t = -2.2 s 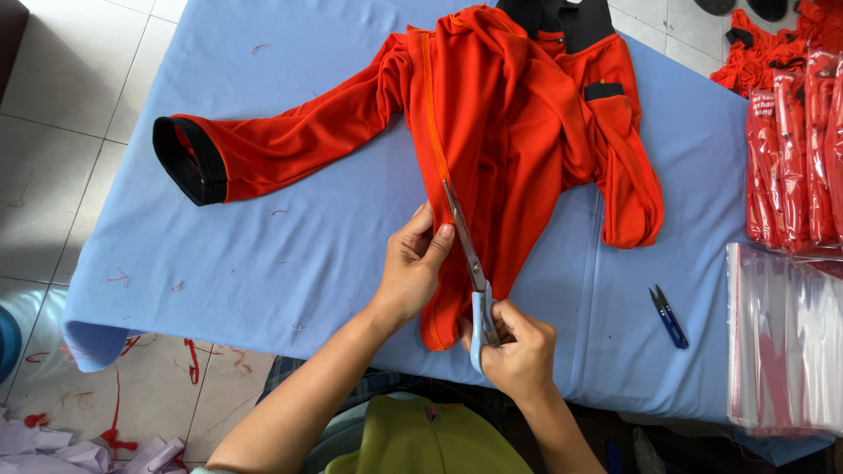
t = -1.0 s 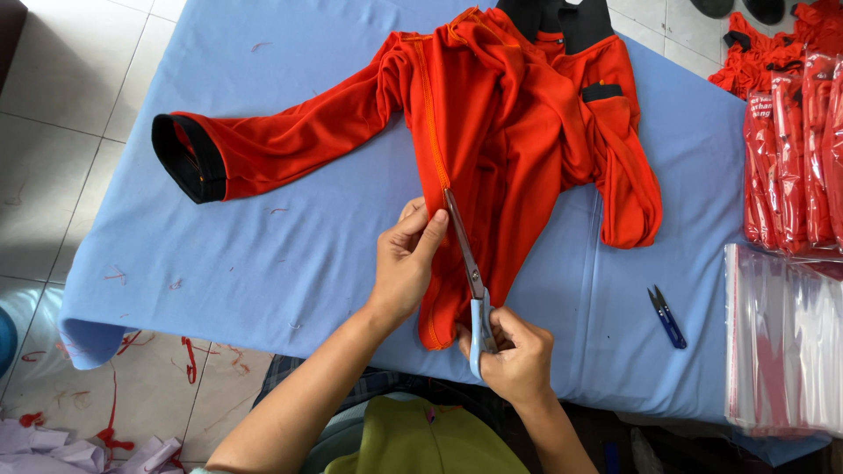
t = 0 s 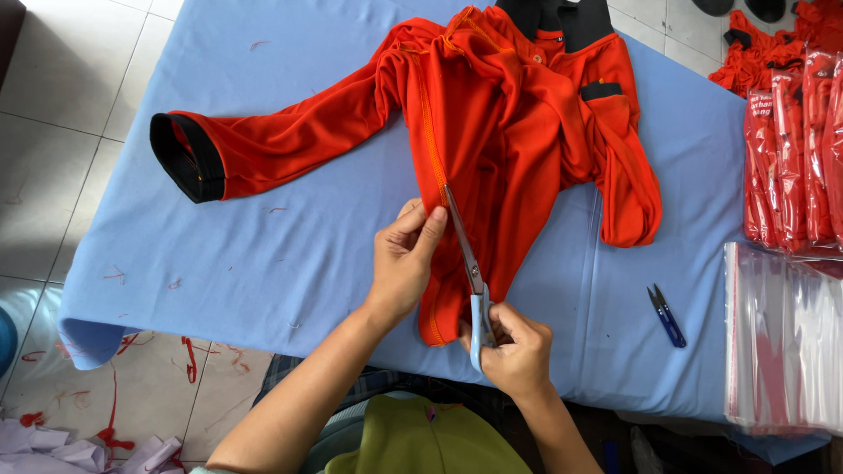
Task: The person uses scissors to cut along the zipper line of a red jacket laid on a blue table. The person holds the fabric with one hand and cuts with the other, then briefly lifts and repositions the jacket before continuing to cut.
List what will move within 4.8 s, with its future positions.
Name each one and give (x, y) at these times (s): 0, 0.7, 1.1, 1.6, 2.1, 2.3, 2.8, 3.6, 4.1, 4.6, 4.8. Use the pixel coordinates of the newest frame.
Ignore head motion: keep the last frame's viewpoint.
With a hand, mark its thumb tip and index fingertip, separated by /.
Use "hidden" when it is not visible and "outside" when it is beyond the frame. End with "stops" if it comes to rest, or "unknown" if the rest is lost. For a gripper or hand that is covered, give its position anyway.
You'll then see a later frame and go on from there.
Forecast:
left hand: (442, 213)/(454, 204) (445, 222)/(448, 239) (441, 218)/(450, 226) (445, 221)/(453, 227) (442, 218)/(444, 235) (442, 220)/(442, 238) (439, 215)/(443, 233) (433, 210)/(444, 192) (445, 218)/(451, 193) (432, 213)/(438, 191) (447, 218)/(451, 194)
right hand: (465, 325)/(490, 339) (474, 315)/(491, 332) (460, 328)/(494, 333) (467, 314)/(493, 325) (459, 322)/(496, 328) (463, 316)/(499, 327) (461, 325)/(499, 329) (471, 311)/(497, 323) stops

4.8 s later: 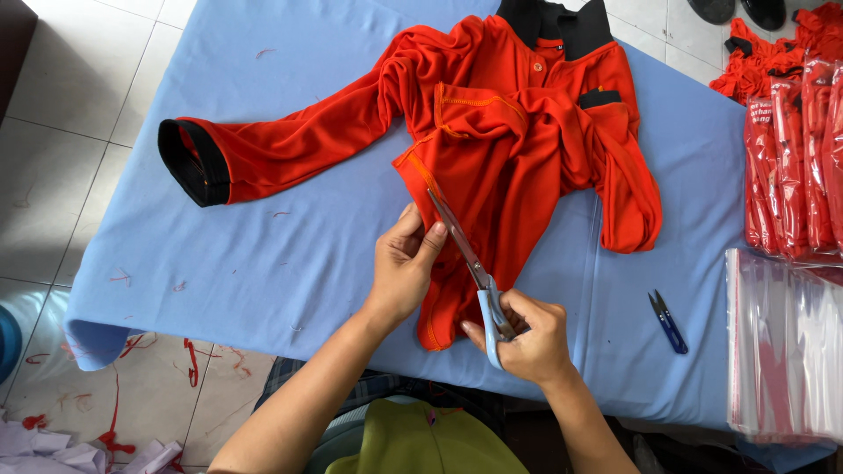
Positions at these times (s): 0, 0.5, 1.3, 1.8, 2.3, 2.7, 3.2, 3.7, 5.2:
left hand: (447, 222)/(451, 199) (448, 225)/(455, 209) (451, 231)/(458, 212) (443, 222)/(456, 212) (454, 234)/(462, 215) (456, 236)/(461, 213) (450, 227)/(457, 207) (452, 232)/(463, 217) (452, 234)/(435, 261)

